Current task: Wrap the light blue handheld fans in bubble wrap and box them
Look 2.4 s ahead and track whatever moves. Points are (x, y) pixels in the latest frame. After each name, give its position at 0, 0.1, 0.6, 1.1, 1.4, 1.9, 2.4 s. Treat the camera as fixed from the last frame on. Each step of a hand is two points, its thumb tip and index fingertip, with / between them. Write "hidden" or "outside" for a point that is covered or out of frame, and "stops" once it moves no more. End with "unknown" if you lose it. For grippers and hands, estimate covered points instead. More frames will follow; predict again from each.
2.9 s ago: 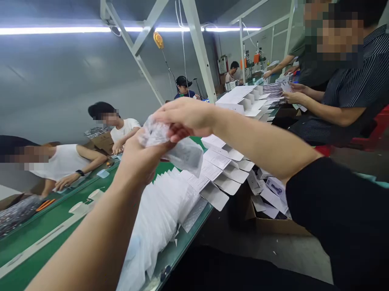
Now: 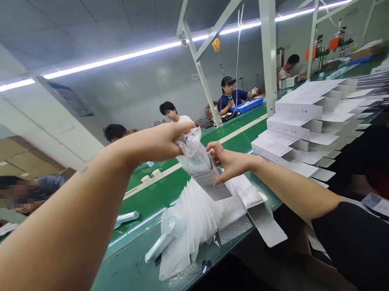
bubble-wrapped light blue fan: (195, 156) (192, 155) (179, 134) (189, 151) hidden hidden hidden
white product box: (210, 180) (208, 180) (178, 150) (190, 160) (183, 168) stops
light blue handheld fan: (126, 218) (126, 218) (126, 218) (126, 208) (153, 184) (210, 230) (201, 276)
left hand: (183, 146)/(188, 134) (184, 153)/(190, 141) (117, 168)/(122, 172) (131, 201)/(133, 203) (159, 187)/(161, 185) (159, 251)/(157, 244) (169, 257)/(173, 257)
right hand: (216, 184)/(207, 154) (212, 181)/(203, 151) (185, 152)/(184, 131) (193, 158)/(193, 143) (168, 166)/(172, 173) (208, 221)/(201, 232) (197, 267)/(189, 263)

